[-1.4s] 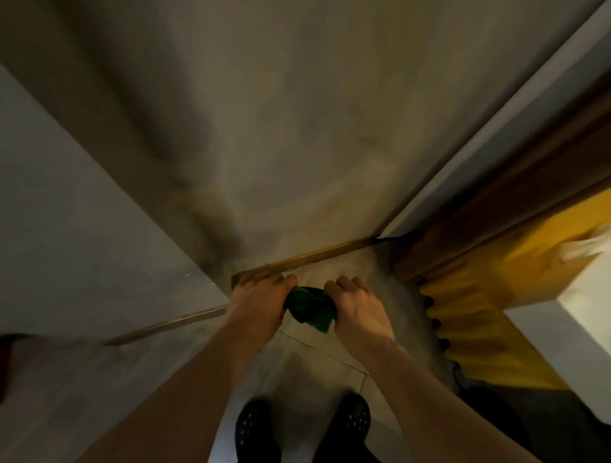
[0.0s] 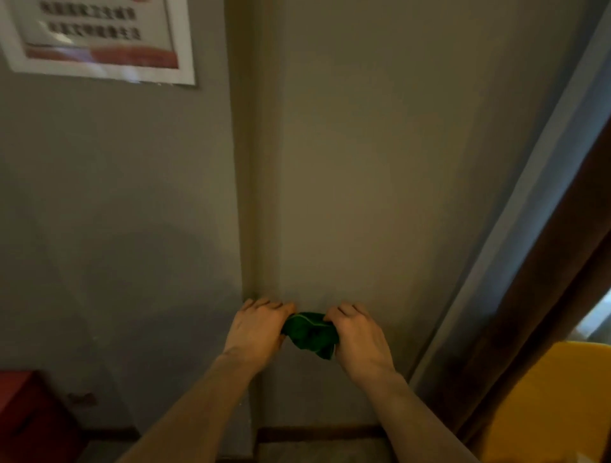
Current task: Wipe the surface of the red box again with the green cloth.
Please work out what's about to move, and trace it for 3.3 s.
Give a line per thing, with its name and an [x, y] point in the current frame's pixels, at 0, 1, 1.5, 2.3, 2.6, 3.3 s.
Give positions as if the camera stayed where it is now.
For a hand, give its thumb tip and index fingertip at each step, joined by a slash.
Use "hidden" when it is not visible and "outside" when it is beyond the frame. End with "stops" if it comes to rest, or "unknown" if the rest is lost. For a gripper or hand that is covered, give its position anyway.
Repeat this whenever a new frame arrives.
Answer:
green cloth: [311, 333] outside outside outside outside outside
left hand: [285, 326]/[294, 314] outside outside outside outside outside
right hand: [334, 337]/[324, 318] outside outside outside outside outside

